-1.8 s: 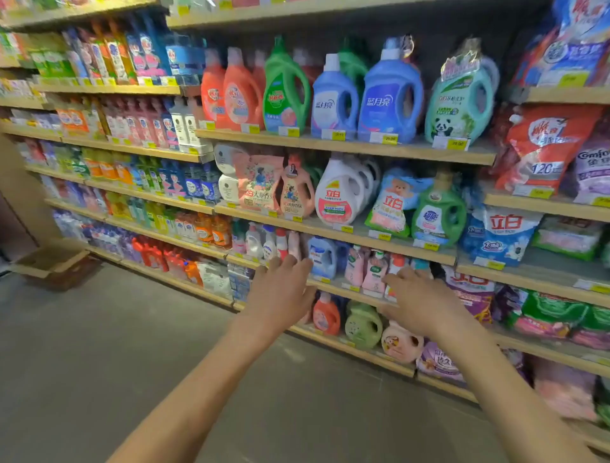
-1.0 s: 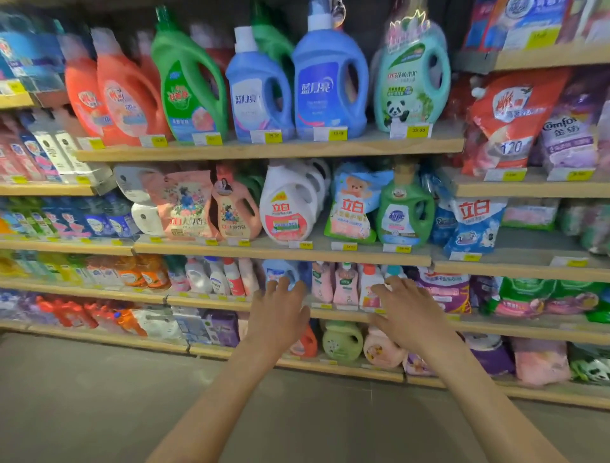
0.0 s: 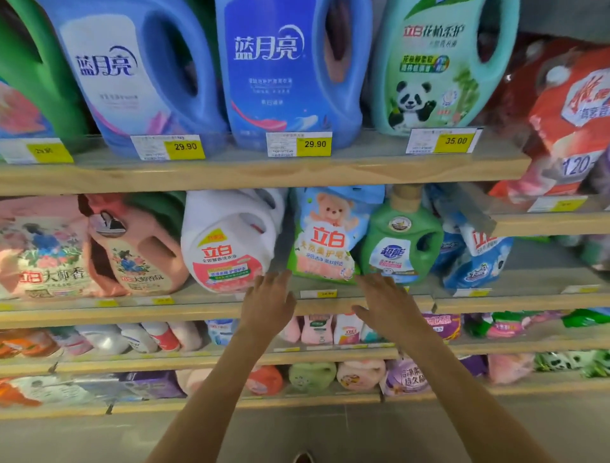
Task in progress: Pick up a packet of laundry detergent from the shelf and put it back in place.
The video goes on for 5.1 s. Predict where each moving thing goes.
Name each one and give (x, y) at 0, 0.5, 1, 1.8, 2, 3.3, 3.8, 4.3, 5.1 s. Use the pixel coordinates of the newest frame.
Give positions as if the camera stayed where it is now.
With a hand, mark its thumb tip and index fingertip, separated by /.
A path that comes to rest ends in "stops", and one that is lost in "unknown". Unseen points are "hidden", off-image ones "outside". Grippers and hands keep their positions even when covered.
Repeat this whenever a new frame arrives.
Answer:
blue and green detergent packet with teddy bear: (328, 236) (328, 236) (328, 236) (324, 233) (325, 230) (467, 344) outside outside outside
left hand: (289, 294)/(288, 275) (311, 263)/(296, 232) (319, 266)/(309, 221) (316, 266)/(302, 222) (318, 265)/(293, 222) (438, 409)/(400, 330) outside outside outside
right hand: (353, 304)/(356, 270) (337, 270)/(356, 228) (324, 258)/(356, 220) (323, 255)/(352, 217) (328, 259)/(354, 212) (476, 401)/(516, 316) outside outside outside

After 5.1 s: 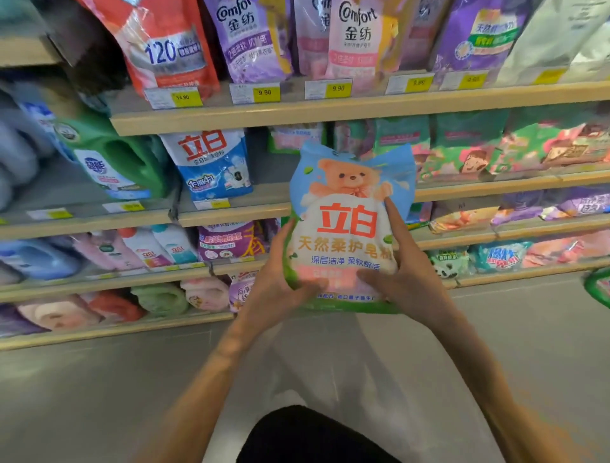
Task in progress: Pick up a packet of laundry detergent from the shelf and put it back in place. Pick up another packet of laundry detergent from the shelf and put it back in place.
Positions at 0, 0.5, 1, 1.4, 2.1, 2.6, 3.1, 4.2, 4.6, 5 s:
blue and green detergent packet with teddy bear: (347, 227) (332, 205) (311, 166) (307, 146) (315, 146) (315, 147) (311, 148) (311, 148) (311, 148) hidden
left hand: (325, 284)/(295, 222) (311, 259)/(291, 206) (296, 214)/(278, 168) (291, 192)/(274, 144) (298, 184)/(286, 138) (297, 184)/(289, 143) (286, 182)/(285, 166) (102, 284)/(88, 266) outside outside
right hand: (358, 271)/(387, 197) (347, 240)/(360, 181) (324, 192)/(332, 146) (322, 165)/(329, 128) (325, 169)/(336, 132) (328, 172)/(336, 134) (326, 193)/(330, 172) (186, 267)/(186, 233) (56, 347)/(43, 303) outside

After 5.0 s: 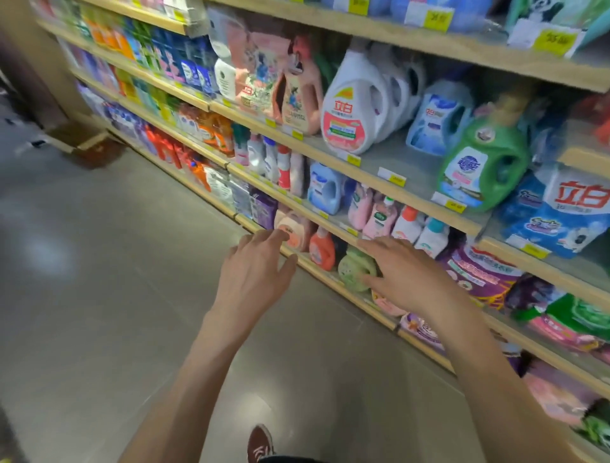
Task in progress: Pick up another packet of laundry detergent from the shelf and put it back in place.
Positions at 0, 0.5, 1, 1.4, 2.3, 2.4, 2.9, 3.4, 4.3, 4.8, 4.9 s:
pink floral detergent packet: (262, 74) (262, 74) (262, 74) (262, 74) (262, 74) (262, 74) (264, 80) (266, 83) (236, 64) (219, 68) (221, 69)
left hand: (294, 256)/(288, 236) (192, 211)/(191, 197) (190, 148)/(190, 141) (191, 119)/(192, 114) (215, 85)/(219, 80) (220, 81)/(224, 75) (244, 87)/(244, 87) (240, 88)/(243, 92) (210, 65)/(210, 75) (193, 65)/(192, 75) (195, 66)/(192, 75)
right hand: (359, 273)/(357, 238) (238, 226)/(244, 201) (228, 161)/(236, 145) (223, 129)/(234, 119) (242, 100)/(255, 95) (250, 99)/(262, 89) (260, 99)/(272, 87) (272, 101)/(274, 86) (239, 82)/(242, 72) (219, 90)/(223, 79) (219, 93)/(224, 82)

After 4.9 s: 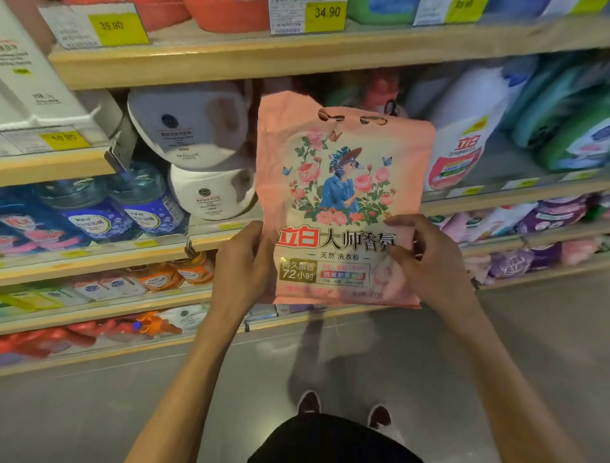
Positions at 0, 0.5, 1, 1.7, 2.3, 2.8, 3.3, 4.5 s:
pink floral detergent packet: (339, 203) (571, 246) outside outside outside outside outside outside
left hand: (272, 228)/(269, 247) (481, 257)/(457, 269) outside outside outside outside outside outside
right hand: (389, 247)/(387, 224) outside outside outside outside outside outside outside

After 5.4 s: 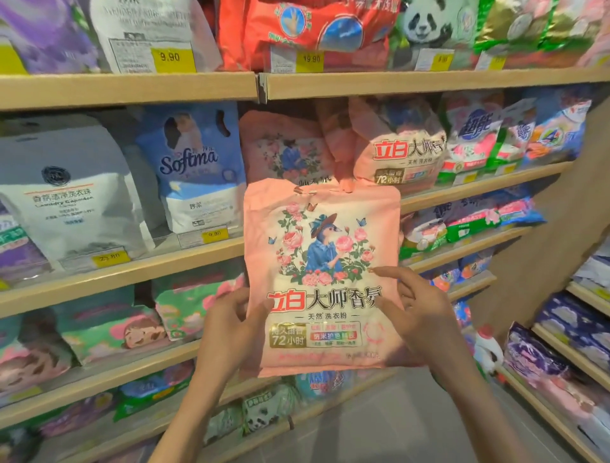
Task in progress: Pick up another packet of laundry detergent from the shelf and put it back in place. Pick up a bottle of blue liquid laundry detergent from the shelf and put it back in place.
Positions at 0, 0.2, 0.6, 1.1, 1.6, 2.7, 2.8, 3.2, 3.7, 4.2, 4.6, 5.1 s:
pink floral detergent packet: (322, 275) (321, 242) (329, 177) (327, 134) (323, 139) (305, 145) (307, 146) (317, 152) (317, 152) (317, 152) (317, 152) hidden
left hand: (269, 299)/(275, 300) (272, 274)/(275, 278) (279, 211)/(285, 215) (273, 165)/(275, 177) (266, 172)/(268, 186) (284, 194)/(267, 185) (283, 197)/(266, 184) (286, 220)/(274, 201) (283, 264)/(261, 253) (262, 339)/(220, 324) outside unknown
right hand: (376, 302)/(374, 275) (370, 272)/(368, 248) (362, 207)/(359, 187) (343, 157)/(350, 146) (332, 167)/(338, 160) (317, 187)/(322, 169) (320, 190)/(322, 166) (324, 224)/(318, 191) (319, 259)/(309, 231) (304, 316)/(275, 281) (290, 432)/(245, 393) unknown

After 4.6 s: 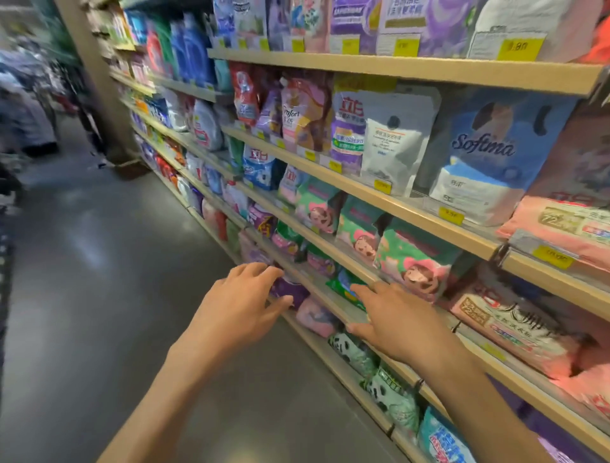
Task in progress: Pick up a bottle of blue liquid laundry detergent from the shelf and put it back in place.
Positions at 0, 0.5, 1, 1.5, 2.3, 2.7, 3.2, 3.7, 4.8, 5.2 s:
left hand: (294, 294)/(287, 267) (107, 286)/(108, 261) outside (1, 224)/outside (53, 153)/(50, 144) (74, 136)/(73, 131) (116, 127)/(118, 123) (148, 140)/(151, 136) (199, 177)/(203, 173) (208, 182)/(209, 174)
right hand: (343, 319)/(350, 285) (164, 297)/(179, 258) (25, 285)/(44, 254) (73, 212)/(86, 196) (95, 150)/(101, 141) (109, 139)/(114, 136) (139, 133)/(147, 125) (157, 141)/(168, 142) (203, 177)/(210, 172) (207, 177)/(212, 165)

